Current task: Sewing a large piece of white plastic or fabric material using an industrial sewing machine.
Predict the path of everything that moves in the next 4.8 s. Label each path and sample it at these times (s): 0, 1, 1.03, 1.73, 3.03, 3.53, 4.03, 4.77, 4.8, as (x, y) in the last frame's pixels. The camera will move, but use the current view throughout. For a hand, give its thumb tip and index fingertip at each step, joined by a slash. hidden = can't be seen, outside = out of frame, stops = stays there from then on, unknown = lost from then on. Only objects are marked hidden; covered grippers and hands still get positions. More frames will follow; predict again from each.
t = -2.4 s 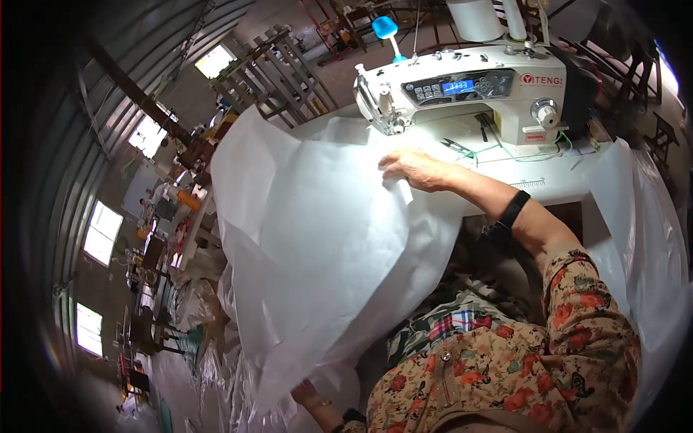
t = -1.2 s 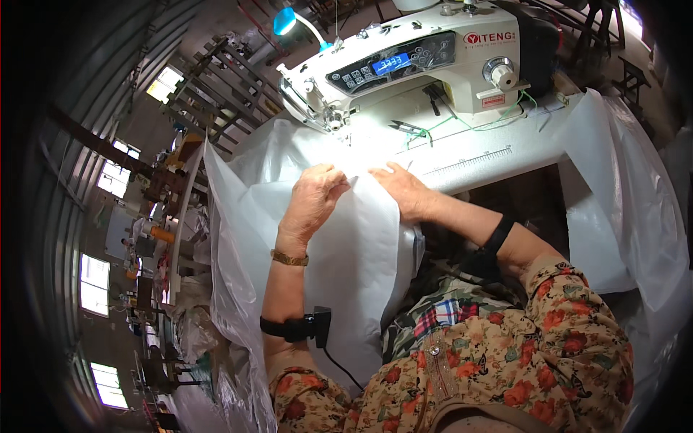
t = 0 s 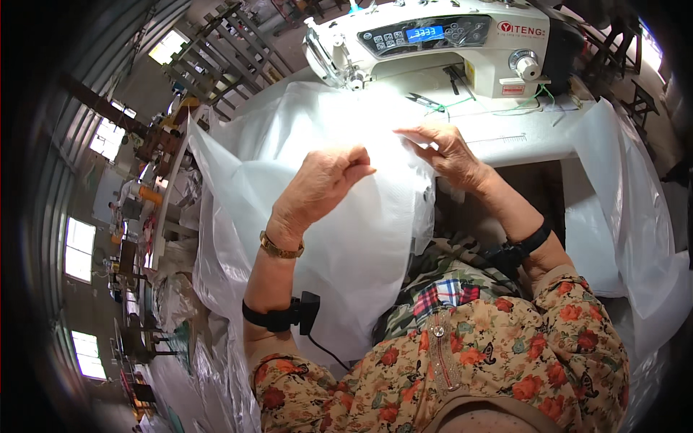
large white woven sack with clear plastic liner: (330, 233) (356, 250) (358, 248) (360, 242) (339, 224) (331, 235) (340, 226) (332, 247) (332, 247)
left hand: (372, 169)/(361, 163) (407, 186)/(391, 180) (407, 186)/(390, 180) (406, 173)/(386, 171) (352, 111)/(323, 115) (394, 136)/(371, 89) (395, 119)/(367, 135) (388, 124)/(378, 143) (389, 124)/(378, 142)
right hand: (408, 148)/(393, 122) (424, 184)/(418, 158) (424, 184)/(418, 160) (412, 191)/(427, 193) (445, 95)/(436, 116) (416, 115)/(430, 122) (407, 134)/(405, 155) (407, 165)/(397, 130) (408, 166)/(399, 132)

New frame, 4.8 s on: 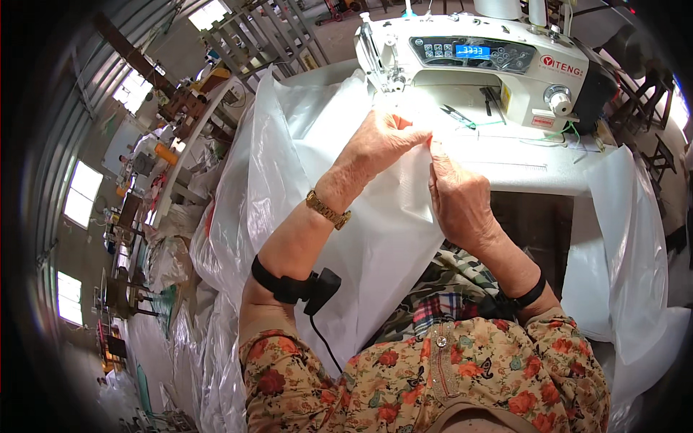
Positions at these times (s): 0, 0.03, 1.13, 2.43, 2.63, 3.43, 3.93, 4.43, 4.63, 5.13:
large white woven sack with clear plastic liner: (346, 236) (347, 236) (306, 192) (301, 185) (299, 188) (296, 185) (296, 179) stops
left hand: (425, 129)/(411, 145) (425, 129)/(412, 145) (426, 134)/(418, 136) (405, 124)/(401, 124) (404, 124)/(399, 120) (398, 147)/(397, 124) (394, 135)/(395, 125) (391, 134)/(395, 123) stops
right hand: (434, 172)/(432, 137) (435, 173)/(433, 139) (425, 165)/(428, 153) (416, 134)/(413, 129) (412, 136)/(408, 132) (402, 128)/(402, 123) (406, 122)/(408, 122) (405, 98)/(407, 104) stops

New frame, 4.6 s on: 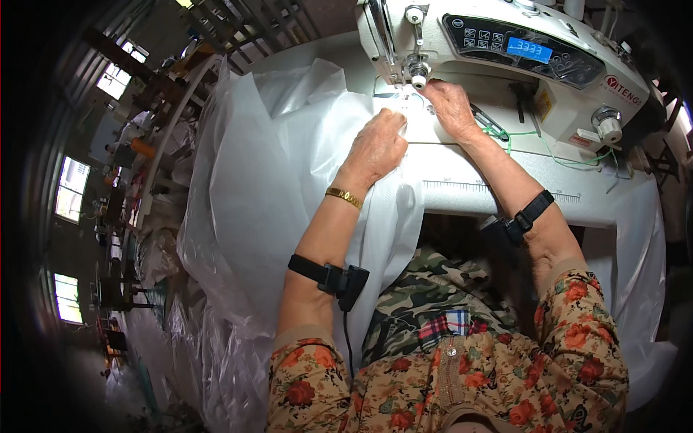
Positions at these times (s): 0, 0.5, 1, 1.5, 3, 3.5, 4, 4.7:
large white woven sack with clear plastic liner: (284, 189) (288, 187) (285, 180) (275, 197) (310, 223) (314, 235) (318, 242) (313, 238)
left hand: (396, 137)/(402, 123) (394, 133)/(399, 121) (392, 126)/(397, 120) (386, 126)/(381, 114) (377, 271)/(358, 249) (380, 300)/(379, 279) (381, 304)/(381, 290) (389, 292)/(389, 286)
right hand: (418, 86)/(417, 92) (415, 88)/(416, 94) (461, 166)/(407, 196) outside (419, 257)/(417, 248) (416, 286)/(419, 293) (390, 312)/(387, 318) (433, 299)/(436, 293)

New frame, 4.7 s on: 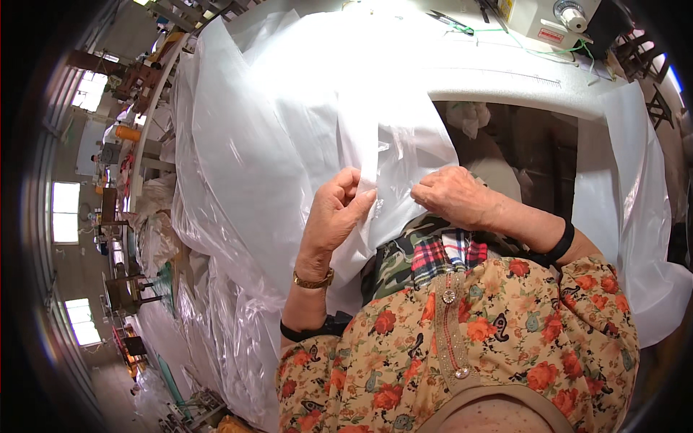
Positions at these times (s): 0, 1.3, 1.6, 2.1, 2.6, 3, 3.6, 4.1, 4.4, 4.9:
large white woven sack with clear plastic liner: (287, 146) (293, 142) (296, 135) (290, 124) (280, 145) (270, 133) (256, 128) (268, 162) stops
left hand: (372, 193)/(372, 188) (382, 192)/(385, 198) (370, 185)/(373, 196) (295, 167)/(294, 174) (383, 192)/(384, 196) (337, 188)/(337, 191) (332, 202)/(331, 201) (349, 205)/(350, 206) (346, 205)/(341, 188) (341, 186)/(338, 185)
right hand: (423, 202)/(425, 195) (392, 219)/(399, 210) (386, 224)/(389, 218) (440, 172)/(446, 173) (396, 230)/(405, 221) (380, 183)/(381, 168) (334, 215)/(330, 208) (351, 140)/(352, 132) (355, 165)/(351, 153) (358, 134)/(361, 121)

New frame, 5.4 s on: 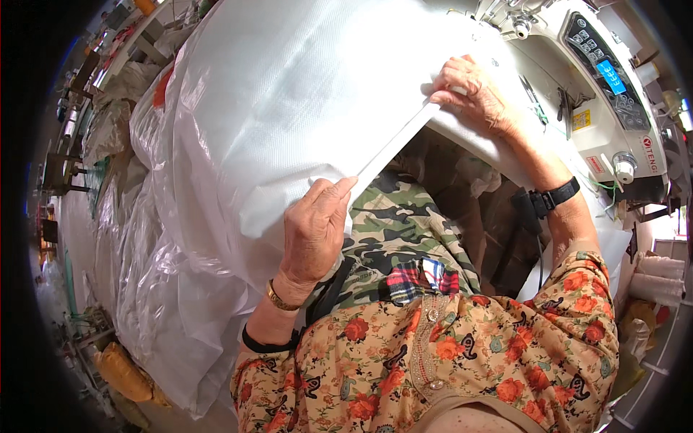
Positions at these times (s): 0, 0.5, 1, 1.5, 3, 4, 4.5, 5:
large white woven sack with clear plastic liner: (298, 119) (311, 119) (324, 93) (326, 74) (343, 70) (348, 92) (336, 91) (336, 109)
left hand: (346, 195)/(352, 180) (381, 219)/(390, 206) (410, 209)/(400, 212) (442, 120)/(433, 119) (366, 42)/(361, 27) (358, 78)/(347, 46) (354, 177)/(370, 138) (365, 168)/(373, 137)
right hand: (431, 103)/(438, 92) (445, 75)/(457, 58) (453, 82)/(469, 73) (455, 78)/(467, 72) (352, 179)/(359, 186) (460, 214)/(467, 222) (368, 166)/(370, 170) (378, 207)/(379, 208)

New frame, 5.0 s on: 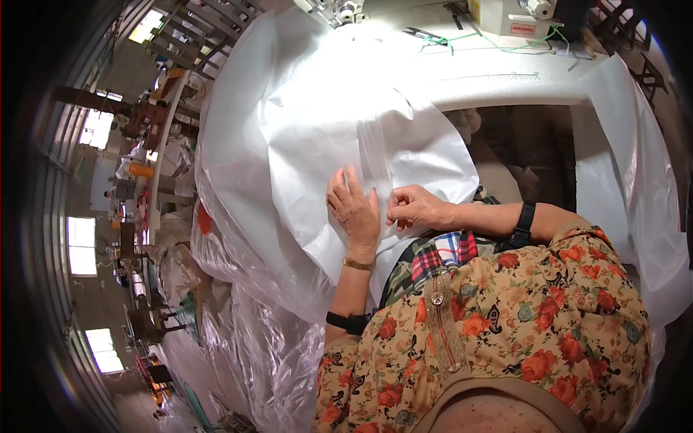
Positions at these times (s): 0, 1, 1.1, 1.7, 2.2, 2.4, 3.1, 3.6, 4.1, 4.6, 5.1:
large white woven sack with clear plastic liner: (309, 168) (302, 212) (302, 216) (309, 235) (304, 243) (304, 243) (294, 253) (291, 256) (302, 236) (312, 236) (304, 240)
left hand: (365, 193)/(348, 168) (334, 271)/(331, 272) (335, 271)/(335, 272) (350, 271)/(353, 282) (349, 286)/(353, 285) (321, 291)/(324, 287) (314, 326)/(310, 329) (328, 306)/(291, 293) (328, 282)/(327, 287) (324, 288)/(324, 292) (318, 289)/(319, 292)
right hand: (389, 216)/(392, 216) (346, 298)/(356, 305) (347, 300)/(356, 307) (356, 313)/(348, 309) (350, 266)/(351, 259) (334, 264)/(337, 258) (318, 267)/(323, 259) (319, 274)/(327, 266) (335, 265)/(331, 255) (452, 222)/(437, 213) (408, 260)/(406, 258)

